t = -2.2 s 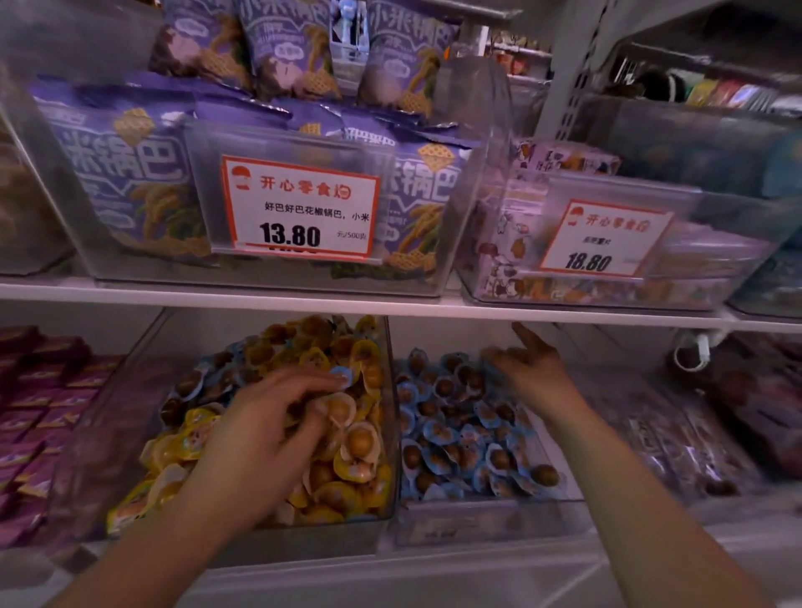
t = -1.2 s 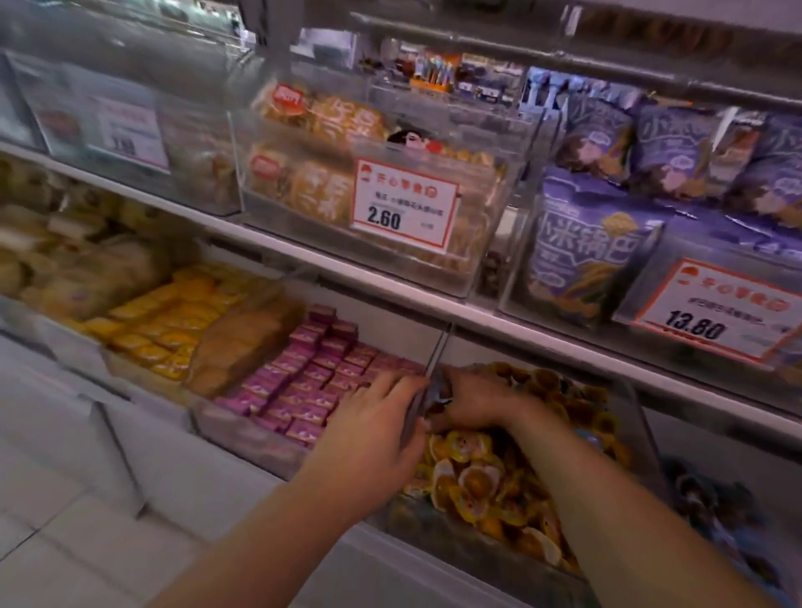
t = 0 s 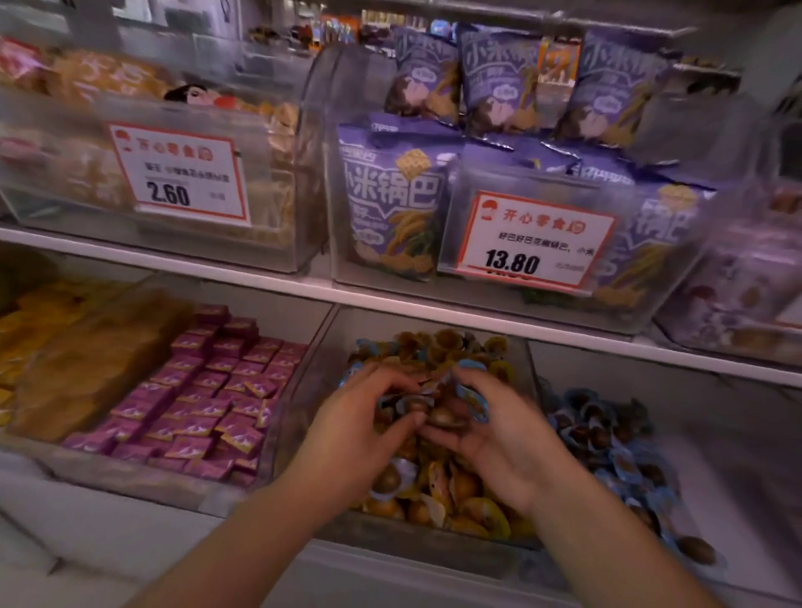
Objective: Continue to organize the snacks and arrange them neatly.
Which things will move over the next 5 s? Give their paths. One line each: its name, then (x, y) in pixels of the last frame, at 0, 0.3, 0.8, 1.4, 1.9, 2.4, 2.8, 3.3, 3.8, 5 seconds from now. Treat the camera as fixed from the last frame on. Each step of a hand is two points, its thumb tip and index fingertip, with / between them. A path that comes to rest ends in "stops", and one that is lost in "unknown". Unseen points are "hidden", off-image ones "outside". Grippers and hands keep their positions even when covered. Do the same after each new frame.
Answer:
handful of blue-wrapped egg snacks: (435, 404) (453, 422) (466, 427) (483, 430) (644, 445) hidden hidden hidden hidden hidden
left hand: (419, 414)/(422, 387) (416, 401)/(420, 384) (417, 499)/(388, 449) (505, 427)/(494, 373) (526, 434)/(529, 384) (420, 407)/(426, 394) (309, 390)/(314, 355) (311, 392)/(313, 347) (309, 390)/(315, 348) (418, 387)/(416, 390)
right hand: (451, 373)/(428, 378) (458, 376)/(434, 384) (450, 372)/(437, 380) (474, 373)/(439, 374) (612, 401)/(602, 393) (622, 393)/(609, 389) (356, 382)/(353, 357) (339, 436)/(328, 378) (332, 407)/(327, 402) (481, 382)/(474, 381)

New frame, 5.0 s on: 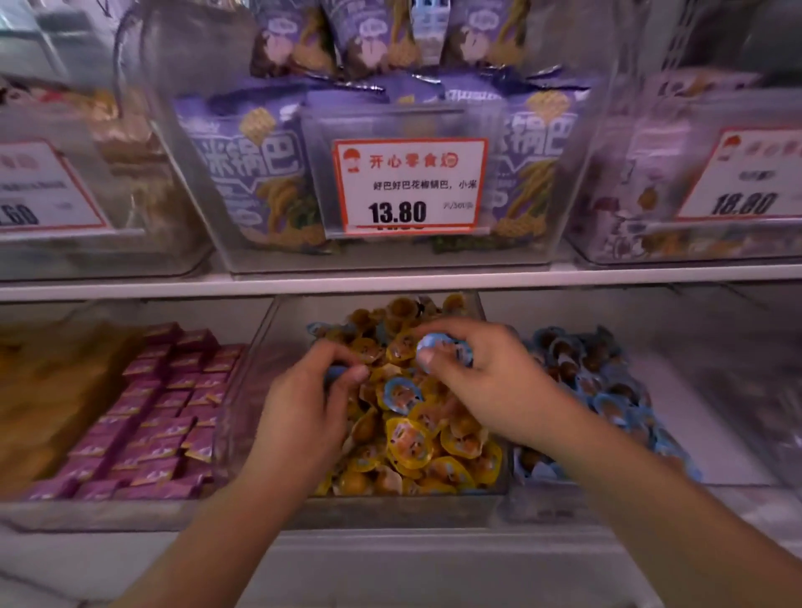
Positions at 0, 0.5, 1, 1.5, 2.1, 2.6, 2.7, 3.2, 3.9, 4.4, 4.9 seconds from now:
handful of blue-wrapped egg snacks: (338, 374) (360, 392) (330, 357) (392, 367) (520, 331) hidden hidden hidden hidden hidden hidden
blue-wrapped egg snack: (442, 350) (422, 361) (418, 383) (411, 415) hidden hidden hidden hidden hidden hidden hidden
handful of blue-wrapped egg snacks: hidden hidden hidden hidden hidden hidden hidden (312, 354) (216, 350) (263, 346) (305, 342)
left hand: (361, 363)/(360, 367) (376, 396)/(380, 359) (323, 335)/(332, 353) (373, 335)/(386, 328) (407, 353)/(424, 333) (453, 412)/(453, 383) (421, 401)/(428, 393) (319, 353)/(326, 337) (222, 340)/(230, 317) (350, 393)/(342, 366) (309, 332)/(314, 327)
right hand: (421, 344)/(414, 344) (428, 363)/(406, 341) (434, 359)/(415, 351) (395, 350)/(356, 363) (503, 318)/(501, 308) (466, 367)/(448, 344) (441, 390)/(424, 357) (377, 322)/(404, 301) (344, 363)/(330, 355) (414, 362)/(378, 347) (366, 389)/(344, 357)

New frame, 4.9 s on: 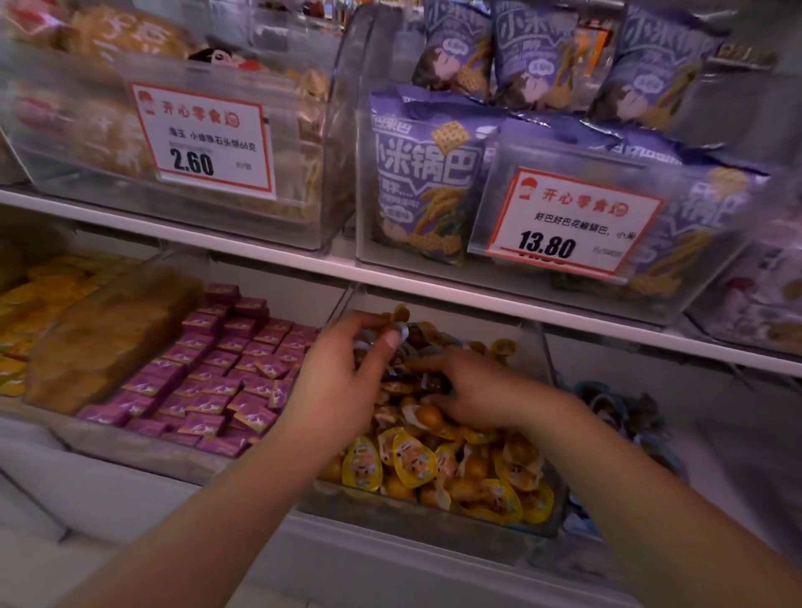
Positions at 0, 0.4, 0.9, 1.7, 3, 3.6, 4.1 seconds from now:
handful of blue-wrapped egg snacks: (386, 338) (375, 358) (378, 364) (433, 381) hidden hidden hidden
left hand: (393, 331)/(396, 326) (376, 326)/(384, 329) (377, 336)/(403, 346) (418, 335)/(440, 335) (406, 383)/(416, 369) (409, 368)/(414, 356) (428, 359)/(416, 349)
right hand: (418, 398)/(400, 361) (438, 351)/(435, 339) (440, 376)/(462, 381) (435, 358)/(401, 356) (537, 375)/(530, 352) (503, 381)/(479, 370) (530, 377)/(511, 366)

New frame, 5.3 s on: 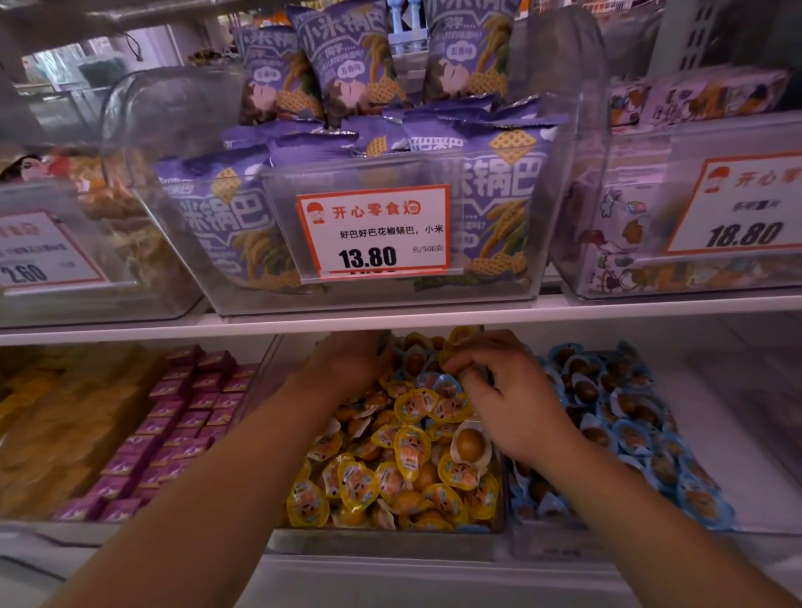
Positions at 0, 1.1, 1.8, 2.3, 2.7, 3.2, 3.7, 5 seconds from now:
handful of blue-wrapped egg snacks: hidden hidden hidden (419, 397) (446, 398) (426, 417) (404, 409) (402, 370)
left hand: (394, 343)/(384, 340) (607, 417)/(604, 377) (480, 434)/(478, 398) (374, 364)/(377, 356) (454, 416)/(451, 382) (413, 380)/(423, 381) (353, 406)/(372, 405) (366, 365)/(370, 360)
right hand: (464, 370)/(444, 370) (637, 402)/(625, 400) (482, 408)/(467, 383) (480, 404)/(466, 393) (481, 405)/(464, 392) (480, 408)/(466, 392) (396, 430)/(398, 397) (406, 352)/(393, 351)

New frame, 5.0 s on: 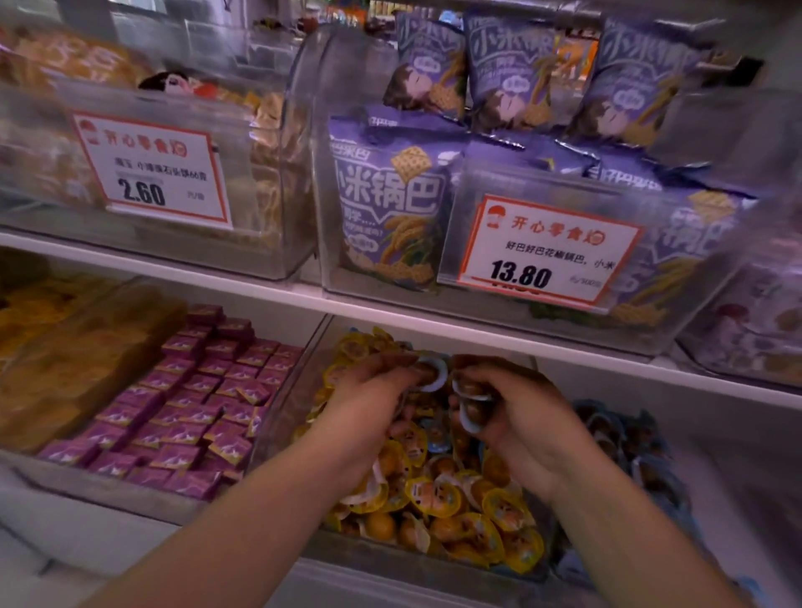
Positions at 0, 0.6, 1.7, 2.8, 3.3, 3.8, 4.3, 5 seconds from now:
handful of blue-wrapped egg snacks: (454, 389) (503, 434) hidden hidden hidden hidden hidden hidden
blue-wrapped egg snack: hidden hidden hidden (540, 399) (604, 437) hidden hidden hidden
left hand: (419, 374)/(421, 370) (530, 437)/(517, 382) (439, 448)/(439, 421) (464, 403)/(436, 394) (621, 476)/(593, 396) (433, 421)/(439, 392) (449, 429)/(452, 407) (446, 352)/(446, 358)
right hand: (466, 372)/(450, 367) (494, 392)/(473, 390) (499, 419)/(484, 398) (561, 366)/(558, 371) (575, 409)/(564, 396) (513, 436)/(501, 400) (507, 448)/(487, 413) (507, 449)/(487, 412)

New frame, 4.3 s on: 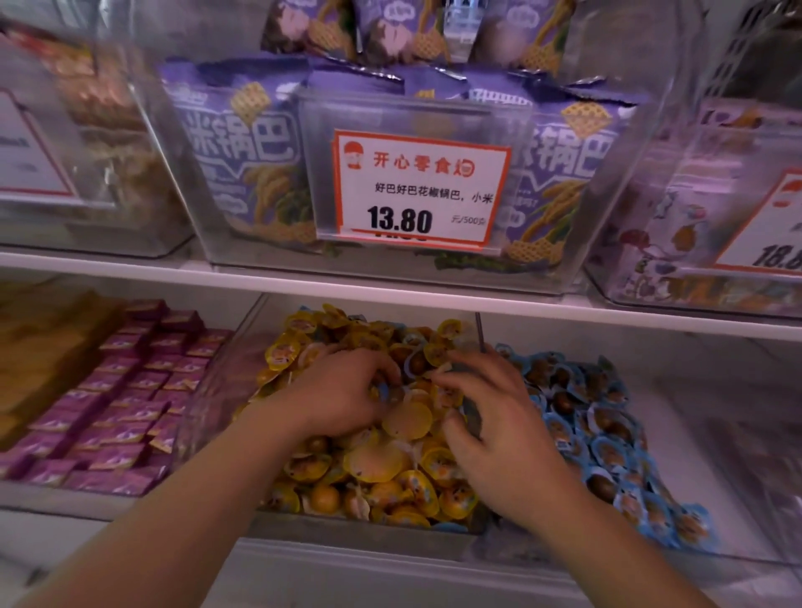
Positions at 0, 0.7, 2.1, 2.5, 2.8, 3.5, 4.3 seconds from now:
small bunch of blue-wrapped egg snacks: hidden hidden hidden (364, 374) (353, 378) (351, 413) (380, 358)
left hand: (399, 396)/(403, 375) (387, 319)/(388, 325) (420, 345)/(413, 337) (365, 383)/(367, 356) (329, 363)/(344, 364) (289, 364)/(306, 347) (321, 331)/(318, 322)
right hand: (447, 408)/(430, 376) (446, 409)/(429, 375) (442, 409)/(428, 377) (373, 393)/(384, 326) (384, 379)/(366, 372) (338, 430)/(354, 393) (370, 344)/(364, 346)

